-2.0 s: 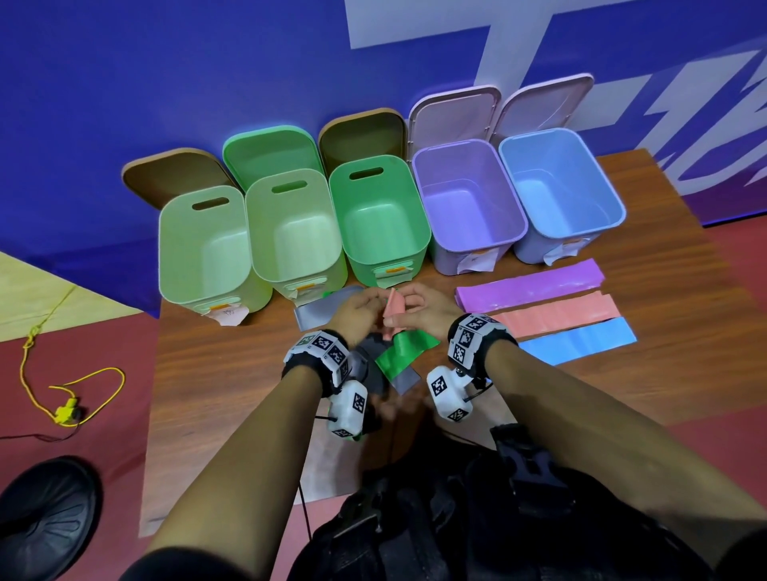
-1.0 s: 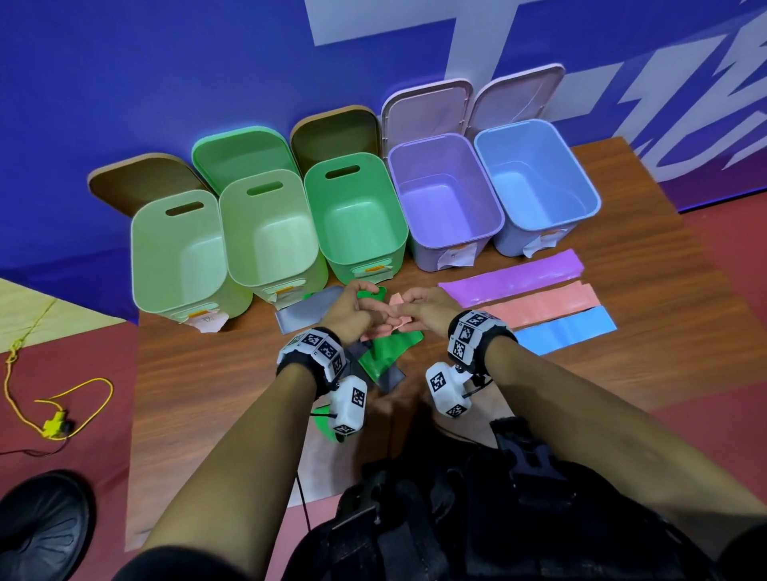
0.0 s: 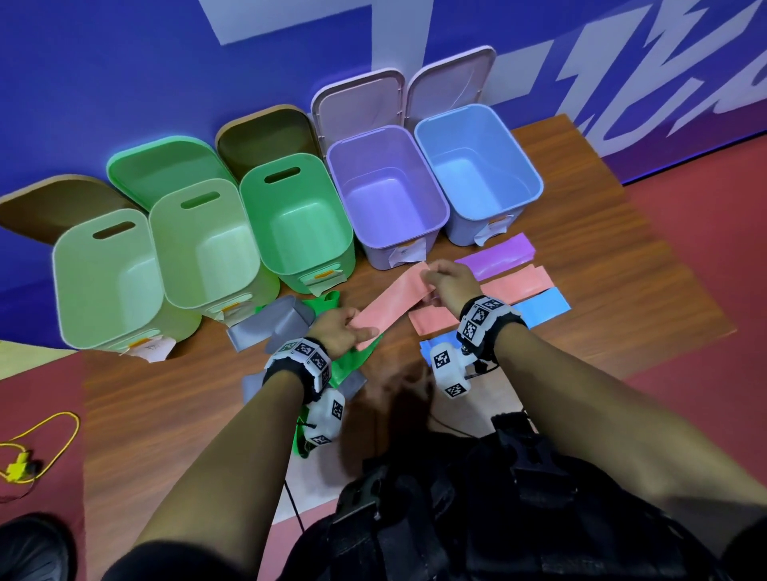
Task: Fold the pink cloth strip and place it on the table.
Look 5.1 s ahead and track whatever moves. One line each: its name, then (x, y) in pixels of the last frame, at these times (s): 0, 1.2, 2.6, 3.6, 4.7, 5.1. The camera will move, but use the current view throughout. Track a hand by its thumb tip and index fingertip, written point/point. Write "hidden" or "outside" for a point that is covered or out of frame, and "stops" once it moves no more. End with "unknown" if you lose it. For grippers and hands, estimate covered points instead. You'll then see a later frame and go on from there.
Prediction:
pink cloth strip: (391, 304) (453, 302) (469, 306) (466, 308) (462, 310) (460, 309)
left hand: (382, 331)/(370, 327) (424, 312)/(423, 299) (430, 312)/(438, 301) (425, 316)/(425, 312) (414, 326)/(414, 318) (406, 329)/(413, 325)
right hand: (426, 276)/(427, 282) (503, 269)/(505, 274) (540, 280)/(535, 274) (533, 288)/(526, 279) stops

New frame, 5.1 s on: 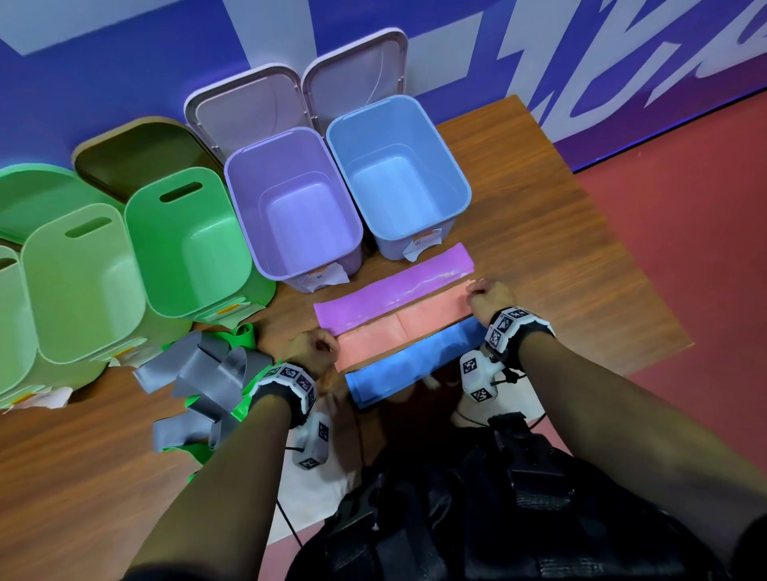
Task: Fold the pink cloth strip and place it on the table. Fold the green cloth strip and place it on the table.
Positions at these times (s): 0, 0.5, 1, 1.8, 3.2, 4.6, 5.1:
green cloth strip: (251, 391) (251, 391) (251, 391) (251, 391) (253, 407) (191, 421) (173, 410)
left hand: (333, 358)/(338, 355) (343, 352)/(338, 351) (342, 350)/(333, 352) (207, 402)/(211, 403) (222, 438)/(221, 436) (206, 417)/(213, 413) (188, 394)/(188, 402)
right hand: (474, 298)/(465, 292) (465, 303)/(465, 290) (461, 307)/(444, 306) (295, 355)/(279, 360) (278, 416)/(277, 404) (204, 406)/(196, 391) (169, 373)/(172, 369)

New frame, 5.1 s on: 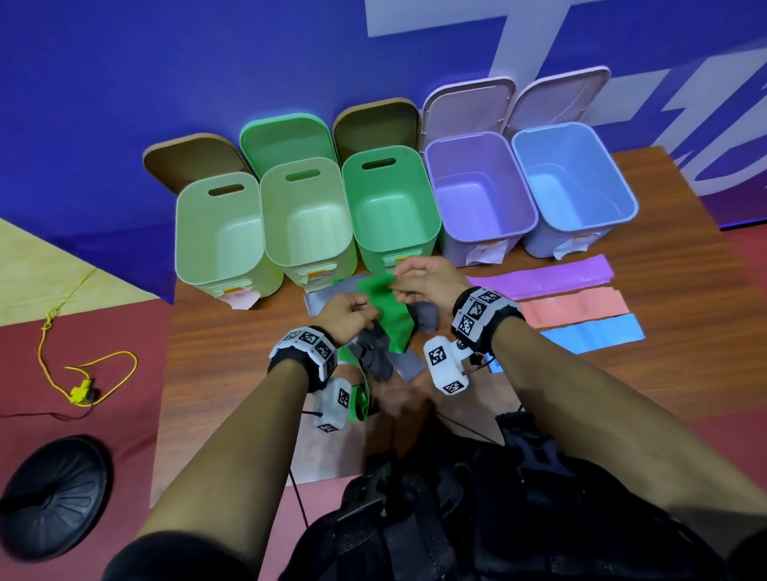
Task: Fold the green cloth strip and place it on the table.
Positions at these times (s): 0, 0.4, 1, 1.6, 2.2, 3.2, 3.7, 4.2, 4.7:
green cloth strip: (391, 310) (390, 303) (399, 314) (393, 312) (395, 293) (406, 270) (408, 271) (402, 263) (411, 237)
left hand: (377, 312)/(382, 316) (378, 319)/(380, 323) (347, 352)/(349, 350) (346, 332)/(345, 335) (371, 262)/(378, 260) (382, 226)/(389, 218) (392, 221)/(395, 218) (390, 208)/(393, 203) (408, 270)/(413, 254)
right hand: (388, 283)/(393, 280) (394, 281)/(403, 271) (385, 283)/(387, 277) (379, 283)/(388, 280) (392, 257)/(391, 252) (407, 224)/(413, 220) (407, 221)/(414, 215) (402, 230)/(399, 224) (400, 200)/(415, 217)

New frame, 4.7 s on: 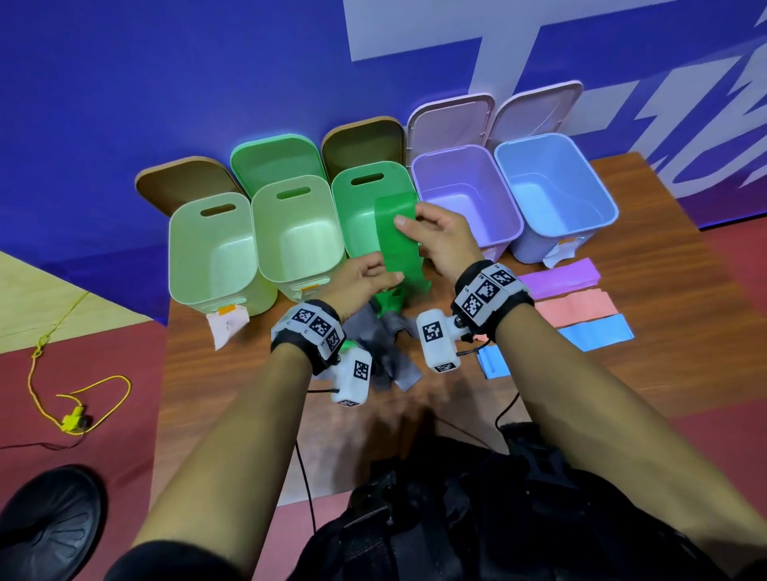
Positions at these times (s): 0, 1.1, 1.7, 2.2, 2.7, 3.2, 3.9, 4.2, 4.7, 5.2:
green cloth strip: (400, 249) (406, 329) (399, 380) (396, 398) (394, 398) (395, 405) stops
left hand: (400, 281)/(404, 266) (376, 371)/(381, 362) (364, 395)/(355, 401) (348, 412)/(339, 411) (324, 412)/(330, 408) (326, 416)/(335, 414) (338, 420)/(337, 417) (342, 421)/(329, 414) (355, 418)/(356, 418) (339, 386)/(340, 392)
right hand: (388, 214)/(404, 229) (434, 297)/(440, 285) (456, 358)/(459, 353) (462, 379)/(465, 367) (465, 385)/(470, 369) (477, 381)/(465, 376) (477, 390)/(470, 382) (469, 388)/(463, 382) (452, 388)/(447, 386) (446, 347)/(438, 347)

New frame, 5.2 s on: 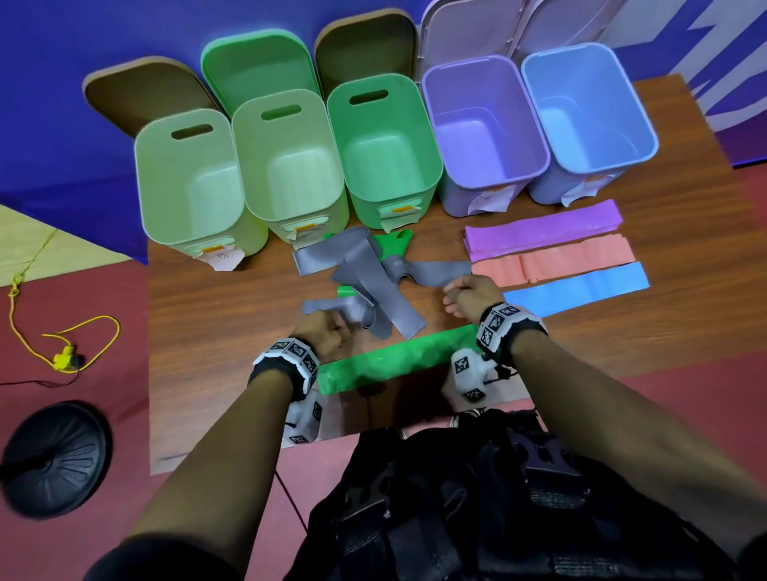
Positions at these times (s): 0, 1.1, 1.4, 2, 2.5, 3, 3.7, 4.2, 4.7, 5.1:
green cloth strip: (393, 244) (387, 246) (381, 232) (370, 227) (376, 243) (383, 246) (386, 229) (381, 231) (385, 231) (389, 216)
left hand: (340, 334)/(341, 341) (360, 263)/(358, 265) (357, 264)/(355, 264) (365, 252)/(356, 250) (331, 273)/(339, 267) (330, 292)/(331, 296) (351, 289)/(343, 290) (345, 211)/(345, 242) (356, 184)/(363, 228) (373, 232)/(379, 224)
right hand: (453, 295)/(445, 295) (396, 252)/(389, 242) (388, 234)/(390, 224) (380, 212)/(380, 195) (385, 216)/(379, 212) (397, 206)/(387, 199) (397, 202)/(387, 201) (397, 219)/(380, 205) (381, 204)/(377, 201) (388, 190)/(390, 190)

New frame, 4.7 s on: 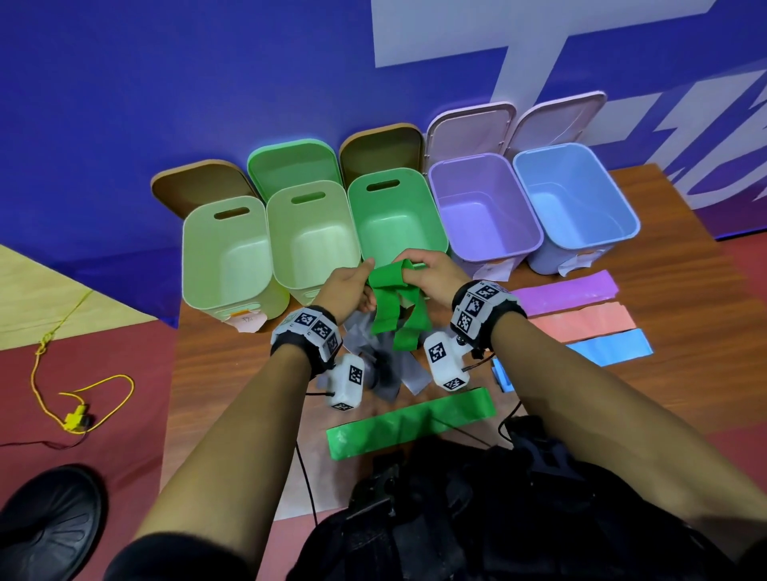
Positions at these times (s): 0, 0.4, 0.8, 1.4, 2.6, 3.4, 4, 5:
green cloth strip: (397, 300) (401, 286) (427, 292) (415, 301) (408, 305) (411, 304) (415, 298) (410, 296)
left hand: (372, 259)/(377, 296) (386, 300)/(391, 293) (371, 301)/(378, 293) (384, 300)/(379, 286) (385, 272)/(385, 267) (388, 276)/(397, 266) (390, 264)/(396, 260) (392, 253)/(399, 250)
right hand: (393, 276)/(390, 274) (399, 265)/(401, 265) (412, 275)/(410, 272) (403, 282)/(397, 272) (398, 280)/(395, 272) (400, 282)/(404, 288) (397, 260)/(408, 265) (406, 262)/(409, 253)

